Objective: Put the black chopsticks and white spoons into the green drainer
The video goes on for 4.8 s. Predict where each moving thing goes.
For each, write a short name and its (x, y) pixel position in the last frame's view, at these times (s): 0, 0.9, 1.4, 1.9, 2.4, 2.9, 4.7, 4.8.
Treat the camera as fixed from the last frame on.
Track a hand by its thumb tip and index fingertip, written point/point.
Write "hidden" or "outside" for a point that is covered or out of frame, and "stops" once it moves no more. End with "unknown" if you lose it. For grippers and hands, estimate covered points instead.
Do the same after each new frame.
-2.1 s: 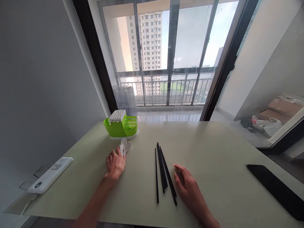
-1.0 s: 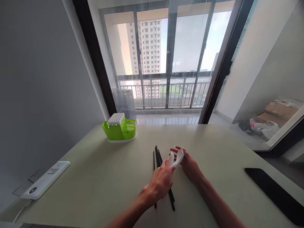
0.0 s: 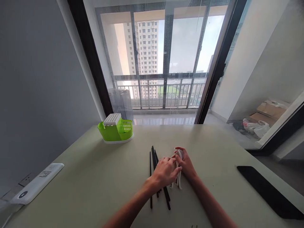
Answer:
green drainer basket: (115, 130) (128, 129) (161, 132) (163, 132) (167, 133) (167, 135) (161, 135) (161, 135)
pair of black chopsticks: (165, 190) (165, 190) (165, 190) (165, 190) (165, 190) (165, 190) (158, 177) (155, 172)
white spoon: (175, 170) (172, 180) stops
white spoon: (180, 173) (181, 183) stops
white spoon: (177, 174) (177, 180) stops
left hand: (180, 169)/(178, 162) (128, 120)/(128, 118) (169, 124)/(167, 120) (169, 130)/(170, 123) (171, 131)/(172, 124) (167, 131)/(169, 123) (133, 152)/(134, 155) (133, 152)/(135, 156)
right hand: (176, 154)/(175, 149) (172, 156)/(168, 152) (172, 157)/(167, 153) (172, 157)/(167, 154) (172, 158)/(167, 154) (173, 158)/(167, 155) (157, 164)/(158, 166) unknown

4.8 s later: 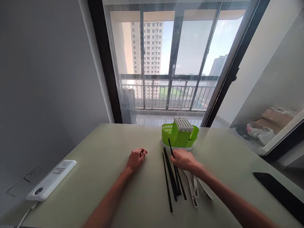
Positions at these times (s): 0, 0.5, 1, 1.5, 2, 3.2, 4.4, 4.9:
pair of black chopsticks: (175, 172) (160, 143) (158, 148) (160, 148) (160, 148) (171, 121) stops
left hand: (147, 150)/(148, 155) (154, 154)/(158, 155) (159, 160)/(162, 160) (160, 162)/(162, 160) (161, 162)/(162, 161) (159, 161)/(159, 159) (157, 157)/(157, 163) (157, 159)/(158, 164)

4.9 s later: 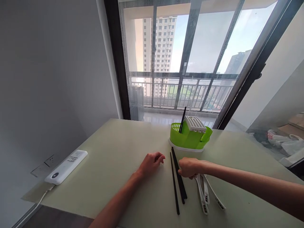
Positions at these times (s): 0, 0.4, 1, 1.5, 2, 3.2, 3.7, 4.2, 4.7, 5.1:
pair of black chopsticks: (179, 174) (180, 175) (180, 174) (180, 174) (174, 163) (155, 146) (155, 143) (176, 112) (182, 117) (181, 120)
left hand: (164, 157)/(165, 161) (165, 157)/(166, 161) (165, 157)/(166, 161) (165, 157)/(166, 161) (165, 154)/(166, 158) (156, 146)/(159, 146) (155, 146)/(158, 147) (159, 153)/(158, 146) (159, 154)/(159, 153) (159, 154)/(158, 155)
right hand: (182, 172)/(189, 180) (177, 175)/(182, 177) (175, 169)/(183, 173) (174, 168)/(182, 172) (169, 160)/(178, 165) (152, 139)/(153, 140) (155, 134)/(159, 137) (181, 99)/(184, 102) (183, 105)/(186, 108) (180, 112)/(183, 114)

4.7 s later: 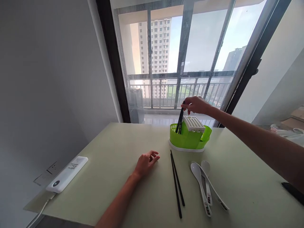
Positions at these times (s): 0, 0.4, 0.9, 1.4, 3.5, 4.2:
pair of black chopsticks: (177, 182) (177, 182) (177, 182) (177, 182) (183, 182) (167, 141)
right hand: (180, 106)/(183, 109) (178, 113)/(182, 115) (179, 111)/(181, 112) (180, 109)/(180, 107) (175, 166)/(175, 165) (166, 139)/(171, 144)

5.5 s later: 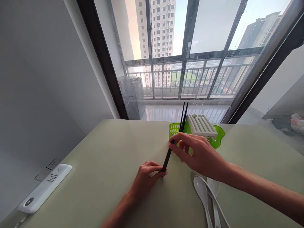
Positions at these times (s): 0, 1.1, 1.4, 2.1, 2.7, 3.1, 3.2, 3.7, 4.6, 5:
pair of black chopsticks: (168, 157) (180, 123) (179, 122) (180, 119) stops
white spoon: (204, 200) (204, 200) (204, 200) (204, 200) (204, 200) (204, 200) (204, 200) (205, 203) (185, 193) (211, 128)
left hand: (166, 173)/(168, 171) (156, 161)/(158, 158) (156, 160)/(159, 159) (159, 161)/(161, 162) (159, 162)/(162, 165) (160, 162)/(163, 167) (160, 163)/(163, 167) (161, 163)/(163, 170) (161, 164)/(163, 172) (161, 165)/(163, 172)
right hand: (170, 146)/(171, 149) (179, 106)/(182, 110) (179, 107)/(181, 108) (198, 163)/(198, 164) (217, 170)/(218, 172) (211, 183)/(213, 186) (208, 188)/(210, 193) (205, 194)/(213, 207) (185, 190)/(189, 202) (199, 132)/(202, 136)

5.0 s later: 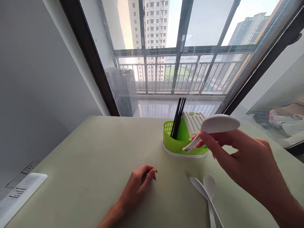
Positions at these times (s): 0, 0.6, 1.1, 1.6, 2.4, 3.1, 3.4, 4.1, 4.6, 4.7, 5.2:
white spoon: (210, 130) (185, 133) (182, 141) (181, 140) (181, 140) (181, 140) (181, 140) (181, 140) hidden hidden hidden
white spoon: (207, 197) (207, 197) (207, 197) (207, 197) (192, 192) (185, 208) (180, 207) (174, 161) (170, 128) (169, 129) (171, 134)
right hand: (202, 138)/(204, 141) (183, 134)/(181, 133) (182, 145)/(180, 141) (208, 181)/(206, 177) (210, 189)/(199, 192) (183, 202)/(187, 205) (187, 207)/(185, 207) unknown

